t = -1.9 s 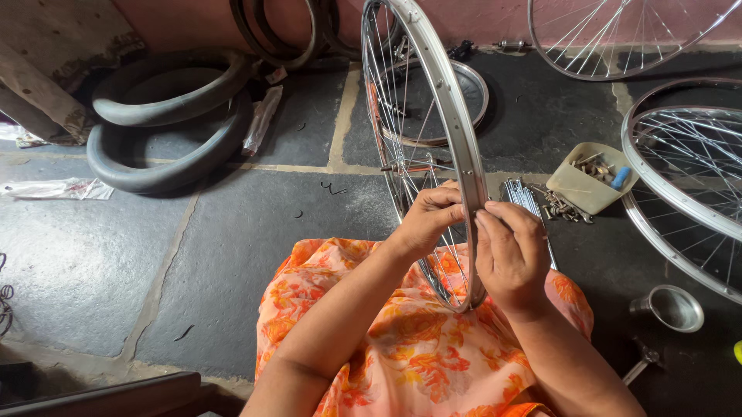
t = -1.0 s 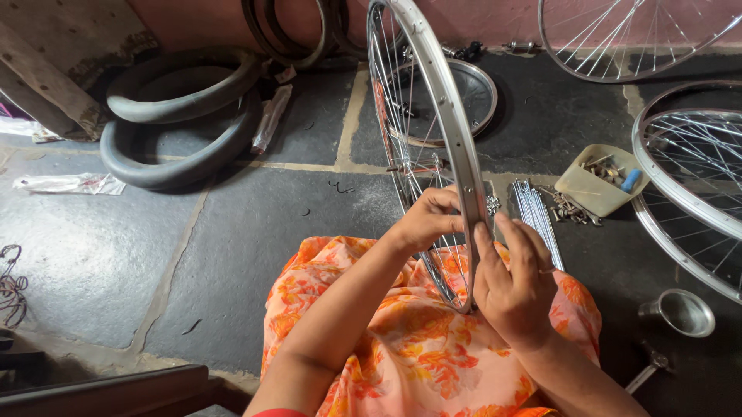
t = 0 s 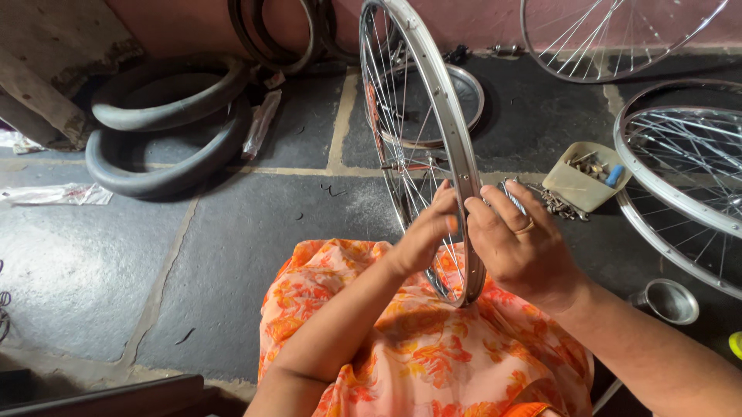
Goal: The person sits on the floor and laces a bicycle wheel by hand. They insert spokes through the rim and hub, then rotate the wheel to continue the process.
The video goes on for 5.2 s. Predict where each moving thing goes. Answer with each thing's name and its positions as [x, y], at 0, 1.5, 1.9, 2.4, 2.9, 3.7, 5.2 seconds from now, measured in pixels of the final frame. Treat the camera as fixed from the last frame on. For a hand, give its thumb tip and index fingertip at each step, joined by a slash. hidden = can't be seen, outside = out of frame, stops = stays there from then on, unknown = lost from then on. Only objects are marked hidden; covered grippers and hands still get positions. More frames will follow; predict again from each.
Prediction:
left hand: [456, 227]/[478, 199] [475, 255]/[482, 206] [473, 263]/[476, 216] [480, 268]/[480, 220] [478, 265]/[476, 219] [472, 267]/[479, 224] [473, 274]/[468, 220]
right hand: [474, 224]/[473, 216] [477, 233]/[474, 231] [472, 248]/[468, 238] [469, 255]/[464, 243] [471, 252]/[464, 244] [474, 257]/[466, 249] [473, 263]/[468, 254]

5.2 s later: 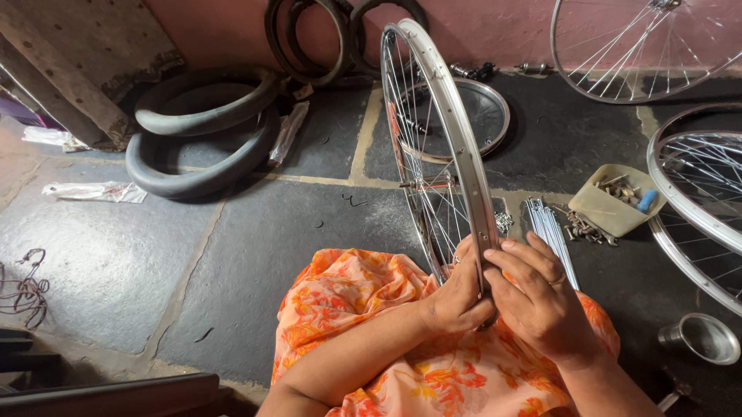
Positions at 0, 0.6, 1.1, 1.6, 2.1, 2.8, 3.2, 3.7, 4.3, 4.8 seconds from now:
partly laced silver bicycle wheel: [438, 176] [443, 179] [442, 181] [440, 179] [408, 153] [409, 138] [407, 138] [394, 148] [368, 145] [373, 148]
thin steel spoke: hidden hidden hidden hidden hidden hidden hidden [652, 194] [494, 185] [469, 183]
left hand: [493, 294]/[489, 239] [488, 298]/[501, 253] [490, 298]/[497, 255] [489, 296]/[494, 266] [414, 239]/[402, 183] [354, 213]/[352, 168] [369, 254]/[357, 228] [341, 200]/[326, 148] [287, 178]/[275, 130] [289, 185]/[281, 132]
right hand: [493, 284]/[489, 274] [486, 128]/[477, 99] [455, 91]/[441, 74] [499, 132]/[497, 104] [552, 263]/[559, 245] [567, 281]/[577, 281] [582, 274]/[587, 277] [585, 234]/[593, 224] [469, 181]/[472, 180] [452, 176]/[454, 176]

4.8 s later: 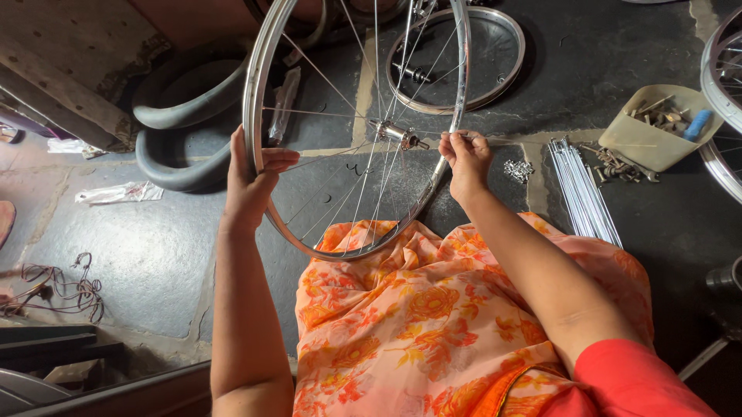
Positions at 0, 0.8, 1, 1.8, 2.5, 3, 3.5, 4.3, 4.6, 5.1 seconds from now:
partly laced silver bicycle wheel: [356, 118] [375, 119] [371, 122] [367, 124] [377, 123] [380, 124] [373, 125] [368, 127] [378, 128] [380, 133]
thin steel spoke: [473, 138] [444, 129] [441, 132] [377, 138] [340, 142] [345, 147] [343, 146] [350, 111] [354, 136] [359, 137]
left hand: [272, 174]/[252, 119] [327, 190]/[301, 139] [297, 168]/[303, 134] [369, 114]/[375, 120] [284, 90]/[287, 93] [299, 122]/[300, 124] [275, 113]/[278, 112] [331, 88]/[333, 83] [319, 127]/[323, 113] [353, 208]/[353, 191]
right hand: [453, 133]/[456, 132] [422, 122]/[429, 117] [422, 124]/[424, 115] [421, 134]/[421, 121] [430, 137]/[427, 127] [425, 139]/[424, 126] [420, 137]/[418, 125] [417, 140]/[416, 130] [422, 138]/[422, 128] [459, 134]/[461, 120]

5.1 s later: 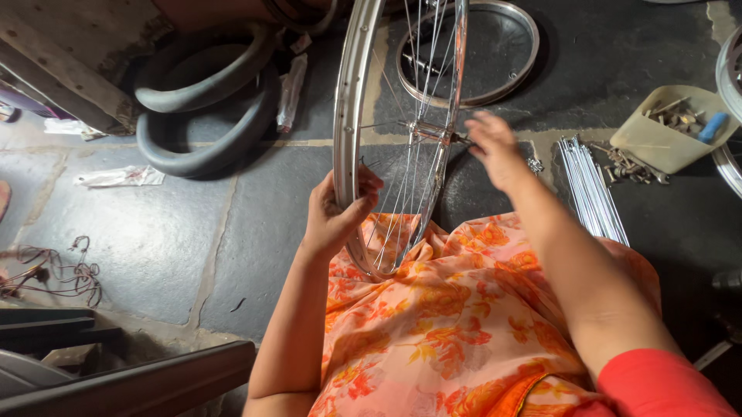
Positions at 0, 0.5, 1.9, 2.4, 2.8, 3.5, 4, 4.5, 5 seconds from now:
partly laced silver bicycle wheel: [400, 122] [405, 107] [445, 117] [455, 128] [458, 128] [460, 132] [456, 132] stops
left hand: [369, 197]/[370, 180] [381, 192]/[383, 180] [520, 171]/[510, 159] [496, 192]/[503, 178] [501, 174]/[512, 172] [505, 174]/[512, 168] [503, 170]/[510, 163] [492, 182]/[509, 168] [495, 189]/[510, 167]
right hand: [474, 128]/[476, 114] [530, 183]/[530, 177] [480, 256]/[479, 250] [493, 285]/[489, 281] [532, 270]/[527, 248] [524, 184]/[521, 172] [512, 188]/[504, 173] [520, 218]/[508, 184] [521, 204]/[510, 190]

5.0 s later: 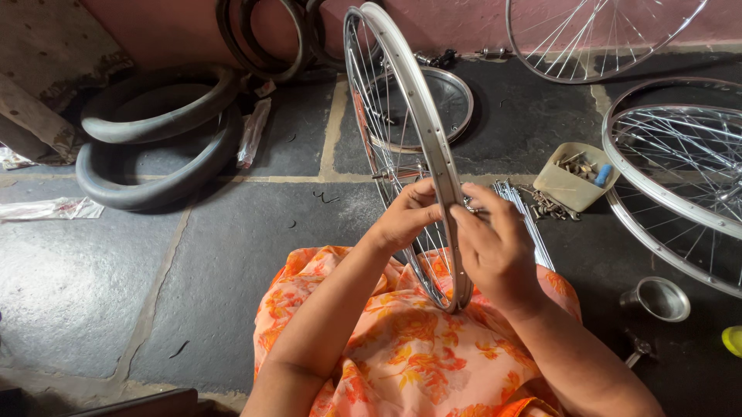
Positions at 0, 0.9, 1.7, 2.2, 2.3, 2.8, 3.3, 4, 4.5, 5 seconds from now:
left hand: [443, 212]/[454, 195] [450, 206]/[455, 200] [448, 218]/[452, 213] [447, 216]/[454, 211] [449, 215]/[457, 207] [450, 218]/[457, 207] [448, 218]/[453, 208] [452, 218]/[457, 213] [444, 221]/[456, 210] [448, 215]/[464, 210]
right hand: [464, 222]/[455, 208] [462, 227]/[457, 211] [456, 233]/[451, 218] [459, 230]/[454, 217] [463, 234]/[454, 218] [463, 231]/[457, 218] [463, 225]/[457, 214] [461, 231]/[455, 218] [466, 269]/[476, 242] [468, 269]/[476, 243]

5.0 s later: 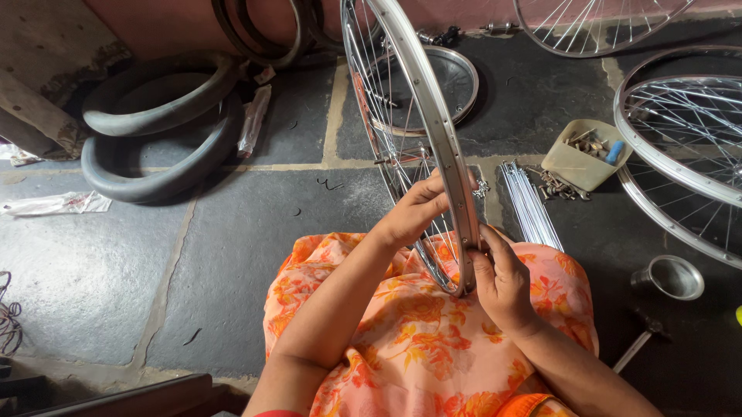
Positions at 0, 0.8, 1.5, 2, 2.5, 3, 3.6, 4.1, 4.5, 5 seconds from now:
partly laced silver bicycle wheel: [409, 146] [410, 143] [405, 141] [369, 134] [392, 128] [371, 115] [333, 125] [330, 129] [338, 131] [357, 132]
thin steel spoke: hidden hidden hidden hidden hidden [544, 192] [527, 135] [450, 156] [442, 157] [416, 147]
left hand: [454, 198]/[469, 192] [453, 210]/[458, 198] [414, 173]/[429, 155] [322, 201]/[323, 168] [363, 245]/[326, 220] [298, 195]/[295, 151] [264, 208]/[251, 173] [263, 219]/[250, 185] [269, 222]/[256, 184] [331, 230]/[318, 197]
right hand: [475, 252]/[482, 225] [475, 254]/[482, 227] [449, 247]/[450, 217] [501, 210]/[514, 196] [537, 236]/[550, 238] [553, 211]/[556, 206] [498, 151]/[494, 150] [439, 154]/[449, 154] [430, 153]/[439, 153] [400, 146]/[412, 141]

